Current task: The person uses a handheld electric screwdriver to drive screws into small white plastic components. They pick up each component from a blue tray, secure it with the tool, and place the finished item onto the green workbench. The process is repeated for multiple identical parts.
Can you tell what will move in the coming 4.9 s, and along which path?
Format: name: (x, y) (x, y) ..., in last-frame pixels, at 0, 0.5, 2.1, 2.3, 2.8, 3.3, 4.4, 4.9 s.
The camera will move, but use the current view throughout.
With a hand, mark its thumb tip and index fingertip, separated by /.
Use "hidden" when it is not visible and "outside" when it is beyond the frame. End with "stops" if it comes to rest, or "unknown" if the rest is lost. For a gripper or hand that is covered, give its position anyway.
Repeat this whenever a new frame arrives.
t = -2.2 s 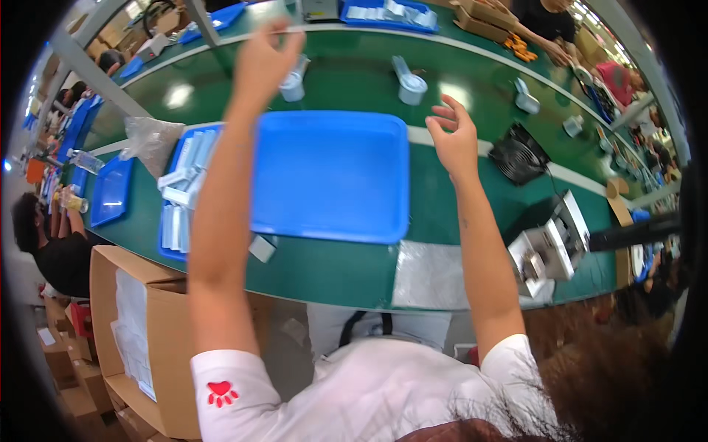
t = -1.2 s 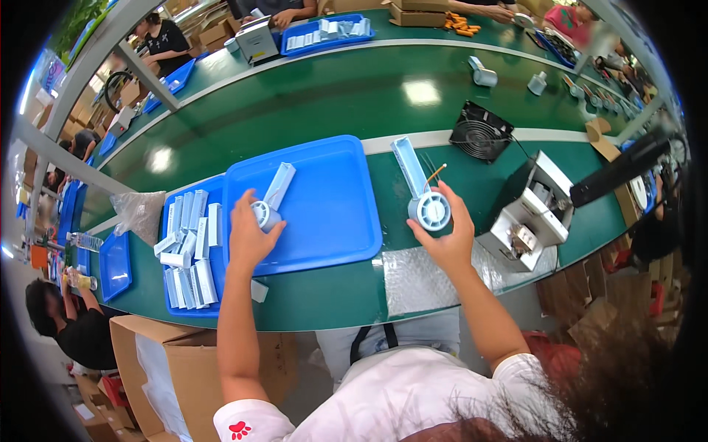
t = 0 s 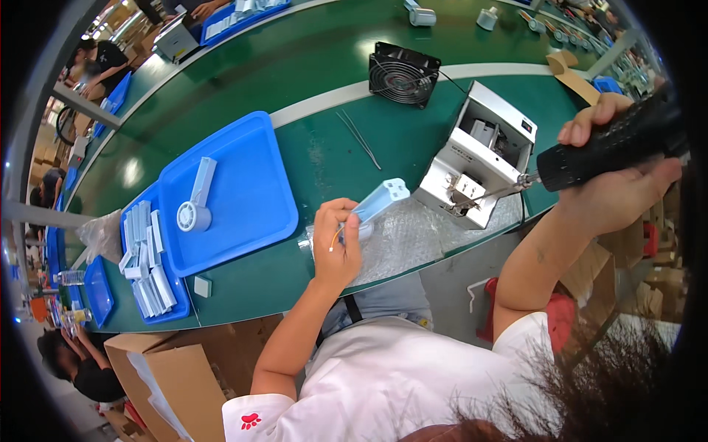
light blue handheld fan body: (371, 210) (375, 225) (379, 224) (366, 218) (377, 225) (382, 227) (373, 220) (382, 224)
black electric screwdriver: (611, 144) (575, 141) (450, 156) (567, 175) (545, 173) (450, 183) (570, 144) (511, 215)
left hand: (356, 218)/(353, 219) (354, 222)/(364, 216) (348, 223)/(361, 215) (340, 219)/(354, 213) (343, 223)/(358, 216) stops
right hand: (680, 176)/(615, 95) (622, 164)/(555, 108) (571, 184)/(496, 66) (668, 205)/(603, 83) (642, 201)/(561, 114) (597, 223)/(482, 134) (638, 159)/(579, 90) (638, 291)/(555, 150)

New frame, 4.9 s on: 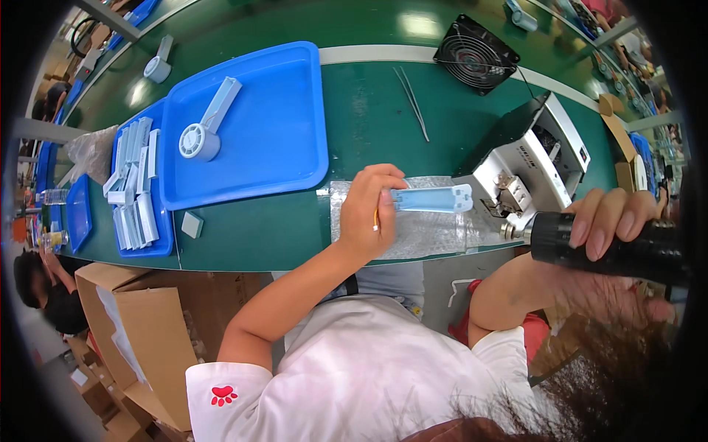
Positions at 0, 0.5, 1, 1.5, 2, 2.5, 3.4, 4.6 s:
light blue handheld fan body: (418, 200) (423, 202) (425, 203) (395, 150) (303, 2) (338, 8) stops
light blue handheld fan body: (158, 63) (158, 63) (158, 63) (158, 63) (158, 63) (173, 27) (439, 205) (421, 195)
black electric screwdriver: (608, 245) (580, 193) (585, 212) hidden hidden hidden (628, 234) (646, 249)
left hand: (384, 188)/(399, 185) (389, 189)/(402, 185) (393, 190)/(404, 185) (365, 138)/(368, 138) (306, 8)/(282, 0) (190, 37)/(176, 36) (413, 198)/(424, 194) (398, 193)/(410, 186)
right hand: (657, 340)/(647, 203) (655, 281)/(617, 120) (634, 307)/(628, 147) unknown

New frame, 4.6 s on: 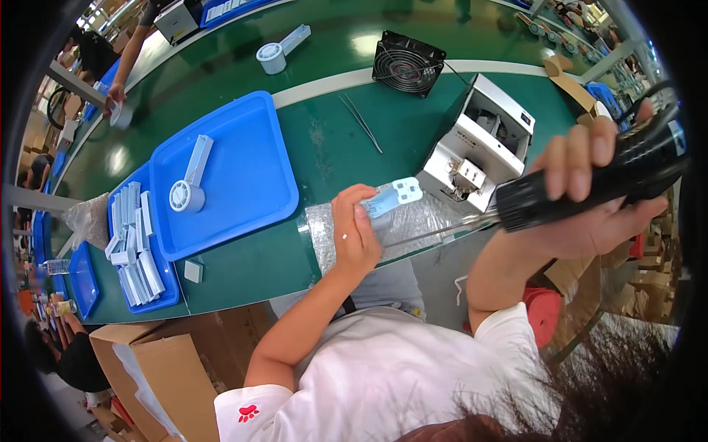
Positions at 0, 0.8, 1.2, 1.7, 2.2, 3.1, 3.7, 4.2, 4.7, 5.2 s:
light blue handheld fan body: (382, 202) (402, 214) (402, 215) (404, 217) (401, 212) (407, 214) (413, 216) (399, 217) (405, 224) (415, 225)
black electric screwdriver: (592, 177) (538, 182) (516, 176) (514, 191) (541, 160) (569, 198) (562, 176) (638, 199) (574, 122) (552, 198)
left hand: (363, 206)/(373, 197) (374, 210)/(383, 204) (371, 208)/(385, 204) (371, 210)/(384, 204) (375, 207)/(385, 201) (378, 214)/(383, 206) (381, 216)/(386, 209) (378, 213)/(385, 204) (379, 216)/(386, 212) (381, 218)/(390, 213)
right hand: (661, 226)/(615, 91) (632, 259)/(576, 140) (616, 242)/(537, 143) (611, 270)/(536, 154) (620, 219)/(539, 109) (649, 272)/(602, 122) (655, 269)/(601, 120) (675, 255)/(650, 159) (625, 145)/(576, 90) (643, 279)/(590, 146)

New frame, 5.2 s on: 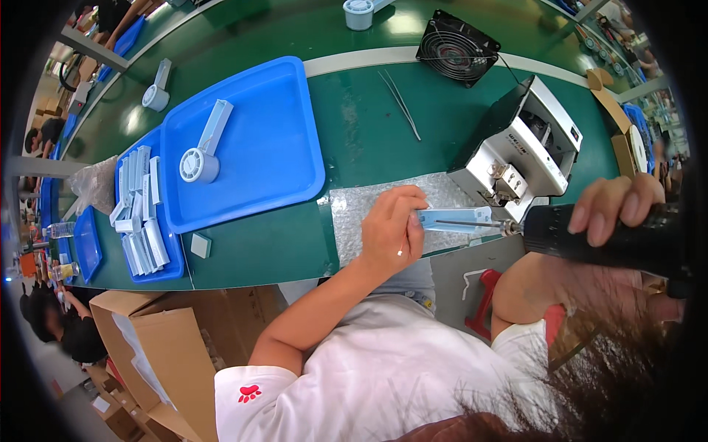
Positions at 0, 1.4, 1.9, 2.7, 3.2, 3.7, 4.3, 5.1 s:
light blue handheld fan body: (445, 221) (339, 98) (268, 15) stops
light blue handheld fan body: (157, 90) (157, 90) (157, 90) (330, 125) (413, 196) (424, 204) (425, 207) (416, 203)
black electric screwdriver: (606, 236) hidden hidden (632, 198) (650, 144) (605, 193) (578, 188) (639, 155)
left hand: (410, 209)/(421, 205) (302, 93)/(305, 89) (207, 52)/(181, 45) (304, 124)/(324, 130) (393, 202)/(401, 193) stops

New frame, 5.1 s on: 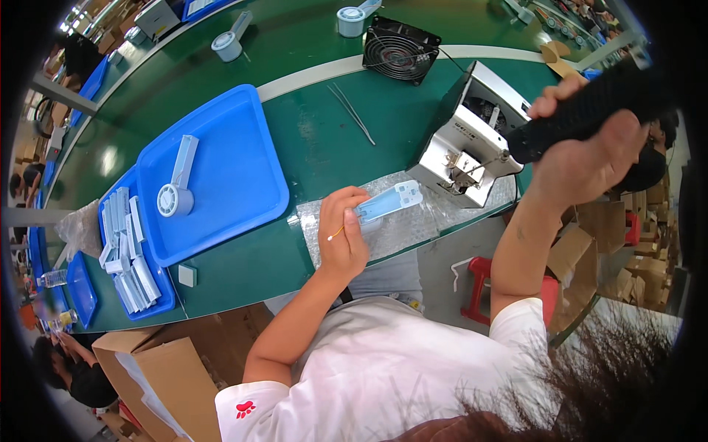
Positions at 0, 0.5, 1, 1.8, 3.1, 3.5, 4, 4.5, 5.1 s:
light blue handheld fan body: (378, 206) (386, 209) (394, 209) (390, 207) (402, 213) (406, 216) (332, 124) (200, 39) (200, 39)
light blue handheld fan body: hidden hidden hidden (114, 150) (114, 150) (114, 150) (114, 150) (114, 150) (265, 145)
black electric screwdriver: (586, 114) (538, 167) (525, 170) (535, 192) (514, 176) (528, 197) hidden hidden (595, 133)
left hand: (350, 210)/(364, 201) (353, 210)/(366, 202) (354, 210)/(368, 202) (358, 207)/(369, 202) (362, 211)/(370, 202) (358, 212)/(370, 204) (277, 130)/(284, 129) (144, 104)/(119, 106) (240, 153)/(261, 151)
right hand: (636, 132)/(596, 80) (641, 243)/(566, 110) (625, 259)/(524, 127) (622, 274)/(608, 114) (618, 271)/(523, 136) (599, 296)/(557, 137) unknown

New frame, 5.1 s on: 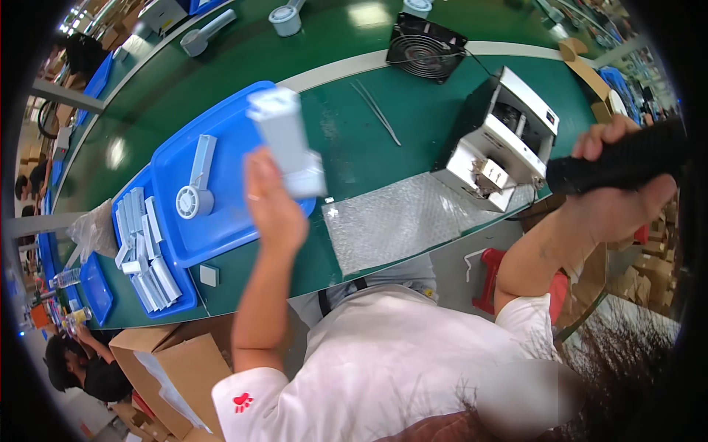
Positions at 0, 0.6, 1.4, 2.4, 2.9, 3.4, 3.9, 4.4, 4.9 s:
light blue handheld fan body: (290, 152) (425, 211) (422, 218) (424, 210) (427, 211) (427, 215) (421, 209) stops
black electric screwdriver: (617, 160) (580, 237) (554, 211) (587, 212) (556, 197) (554, 216) (608, 159) (599, 204) (599, 167)
left hand: (264, 161)/(285, 157) (398, 208)/(406, 202) (396, 211)/(408, 205) (395, 210)/(404, 199) (398, 211)/(405, 202) (396, 209)/(405, 202) (394, 206)/(404, 199) (398, 208)/(407, 200) (393, 207)/(403, 199)
right hand: (670, 188)/(621, 114) (641, 300)/(622, 195) (627, 282)/(592, 179) (648, 268)/(636, 152) (636, 272)/(571, 160) (618, 259)/(580, 146) (664, 196)/(613, 110) (664, 264)/(613, 162) (662, 202)/(597, 123)

